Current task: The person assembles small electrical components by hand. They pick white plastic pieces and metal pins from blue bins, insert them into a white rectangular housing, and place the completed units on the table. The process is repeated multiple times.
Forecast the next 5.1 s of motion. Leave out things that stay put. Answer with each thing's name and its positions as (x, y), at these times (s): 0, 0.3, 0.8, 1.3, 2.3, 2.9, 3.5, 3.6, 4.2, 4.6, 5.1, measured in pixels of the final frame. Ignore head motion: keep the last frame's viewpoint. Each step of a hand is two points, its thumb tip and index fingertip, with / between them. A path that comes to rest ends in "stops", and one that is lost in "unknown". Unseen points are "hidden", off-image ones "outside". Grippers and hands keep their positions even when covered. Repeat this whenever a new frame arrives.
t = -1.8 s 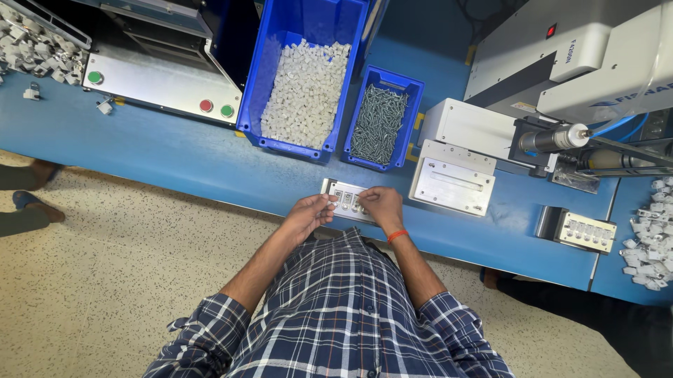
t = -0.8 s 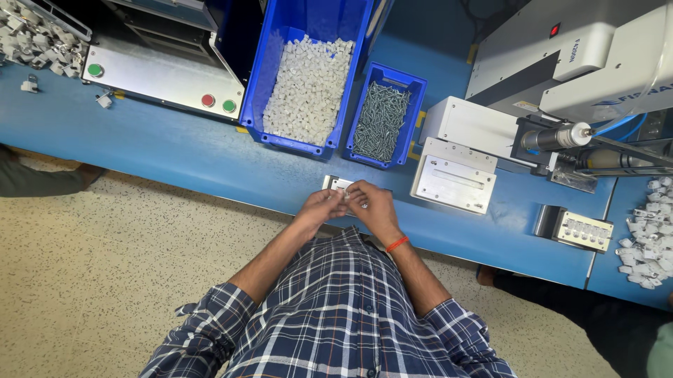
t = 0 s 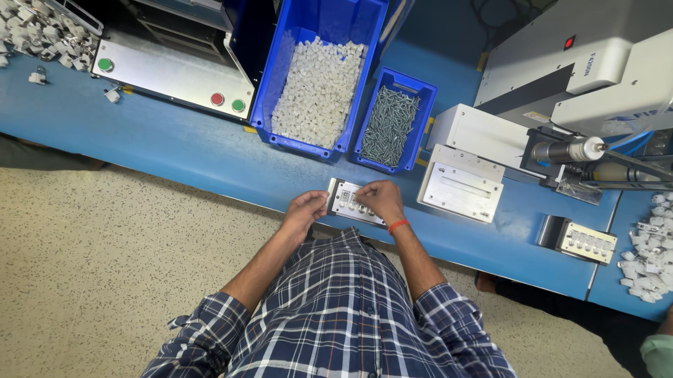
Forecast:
handful of white assembled components: hidden hidden hidden hidden (355, 205) (357, 194) (369, 206) (372, 209) (332, 195) (324, 182) (259, 164)
left hand: (325, 197)/(328, 194) (324, 195)/(327, 191) (329, 192)/(334, 190) (303, 123)/(302, 110) (330, 197)/(333, 183) (340, 188)/(341, 180) (357, 208)/(360, 194) (359, 203)/(358, 190) (324, 177)/(339, 179) (327, 169)/(341, 170) (244, 155)/(250, 146)
right hand: (357, 200)/(360, 194) (356, 198)/(359, 193) (335, 202)/(339, 187) (351, 195)/(351, 189) (345, 198)/(349, 195) (372, 205)/(374, 196) (390, 213)/(389, 209) (400, 218)/(395, 210) (384, 204)/(392, 195) (314, 190)/(315, 175) (306, 205)/(304, 187)

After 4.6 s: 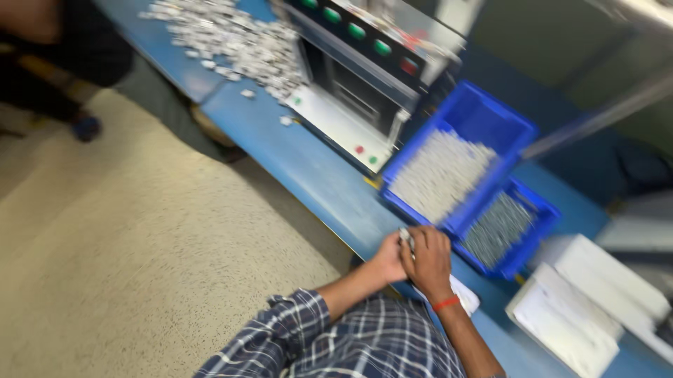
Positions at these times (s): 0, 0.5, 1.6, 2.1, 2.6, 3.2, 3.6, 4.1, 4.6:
metal five-slot fixture plate: (452, 291) hidden (416, 282) (532, 374) outside outside stops
metal five-slot fixture plate: outside outside outside outside outside outside outside (517, 276) (513, 274)
handful of white assembled components: (405, 239) (348, 200) hidden hidden hidden hidden hidden hidden hidden
left hand: (408, 229)/(420, 235) (340, 187)/(349, 182) (389, 274)/(388, 241) (401, 270)/(414, 224) (389, 251)/(401, 198) (379, 246)/(394, 195) (377, 248)/(392, 198) stops
right hand: (403, 242)/(409, 229) (385, 251)/(391, 235) (404, 291)/(417, 266) (514, 367)/(527, 359) outside outside outside (512, 299)/(533, 262) (499, 299)/(531, 259)

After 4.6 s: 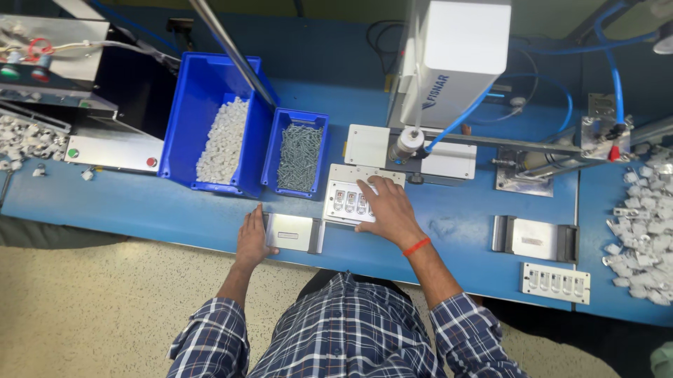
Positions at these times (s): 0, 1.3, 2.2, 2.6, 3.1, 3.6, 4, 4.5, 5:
left hand: (278, 254)/(257, 205) (287, 246)/(264, 197) (279, 242)/(257, 192) (302, 207)/(298, 188) (319, 159)/(327, 144) (315, 167)/(324, 150) (319, 149)/(316, 149) (307, 149)/(313, 149) (304, 149)/(310, 150)
right hand: (359, 231)/(360, 184) (459, 87)/(466, 68) (396, 254)/(396, 246) (382, 256)/(397, 250) (387, 253)/(404, 246) stops

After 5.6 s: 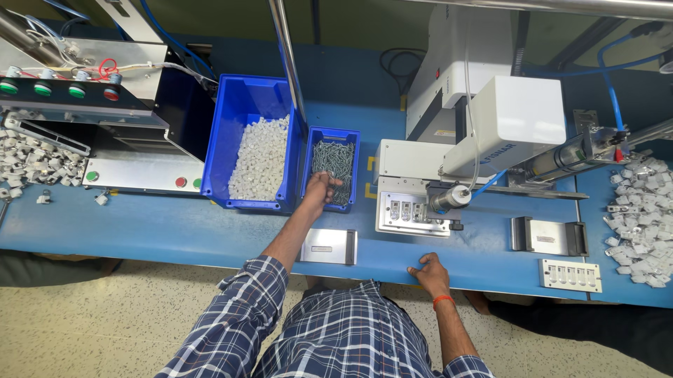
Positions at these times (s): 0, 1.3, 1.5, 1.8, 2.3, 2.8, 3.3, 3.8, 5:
handful of metal screws: (328, 186) (329, 183) (330, 185) (330, 186) (329, 179) (359, 243) (353, 242) (364, 240) (364, 246)
left hand: (324, 173)/(330, 175) (333, 178)/(335, 177) (332, 178)/(336, 174) (332, 177)/(336, 172) (333, 179)/(334, 170) (360, 245)/(366, 236) (352, 237)/(361, 237) (361, 236)/(370, 237) (363, 238)/(374, 242)
right hand: (408, 271)/(421, 264) (407, 271)/(420, 264) (406, 271)/(420, 263) (407, 272)/(419, 263) (401, 271)/(409, 267) (368, 241)/(372, 238) (375, 243)/(376, 235) (367, 248)/(373, 239) (370, 248)/(372, 237)

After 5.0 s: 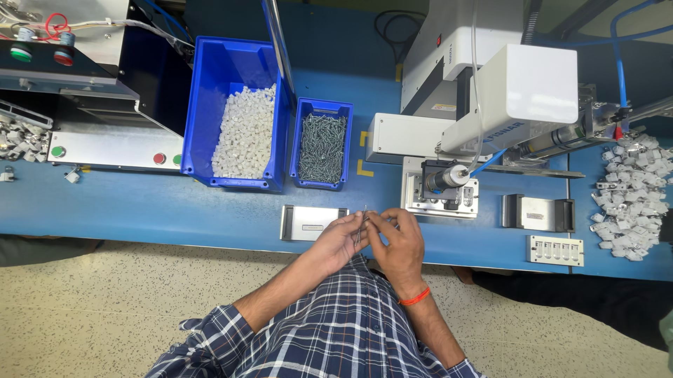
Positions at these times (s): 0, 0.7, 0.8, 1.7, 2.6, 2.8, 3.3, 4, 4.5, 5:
handful of metal screws: (361, 220) (360, 219) (361, 223) (358, 232) (369, 235) (378, 237) (363, 241) (356, 235) (363, 230) (361, 227)
left hand: (360, 213)/(371, 216) (358, 217)/(368, 217) (363, 221)/(371, 222) (360, 214)/(368, 220) (372, 225)/(379, 236) (382, 229)/(387, 244) (368, 227)/(377, 225) (361, 233)/(369, 220) (362, 226)/(370, 212) (359, 222)/(364, 211)
right hand: (368, 226)/(371, 214) (370, 224)/(376, 212) (370, 223)/(375, 211) (430, 209)/(434, 206) (413, 212)/(414, 206) (392, 233)/(392, 225) (426, 197)/(429, 192) (413, 198)/(414, 188) (369, 240)/(373, 232) (373, 234)/(376, 228)

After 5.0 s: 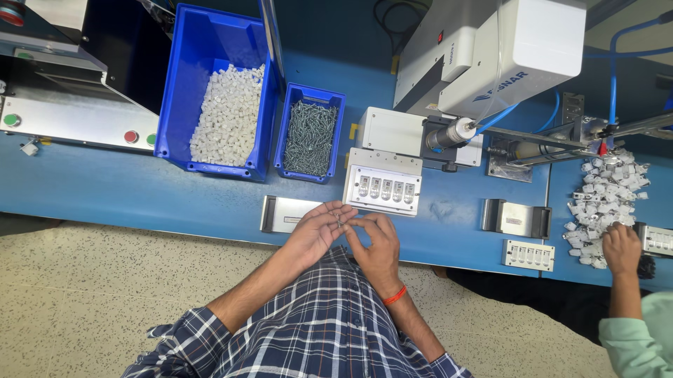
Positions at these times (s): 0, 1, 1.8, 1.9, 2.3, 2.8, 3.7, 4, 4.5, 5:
left hand: (336, 216)/(342, 205) (343, 216)/(349, 207) (347, 222)/(350, 221) (342, 217)/(346, 217) (334, 213)/(340, 214) (347, 211)/(351, 214) (331, 218)/(347, 206) (335, 224)/(350, 201) (333, 210)/(342, 193) (313, 212)/(325, 200)
right hand: (348, 229)/(352, 224) (353, 228)/(356, 221) (400, 199)/(403, 193) (398, 193)/(401, 187) (387, 185)/(388, 181) (352, 224)/(353, 215) (378, 185)/(380, 180) (359, 209)/(362, 199) (369, 198)/(372, 191) (368, 183)/(369, 180)

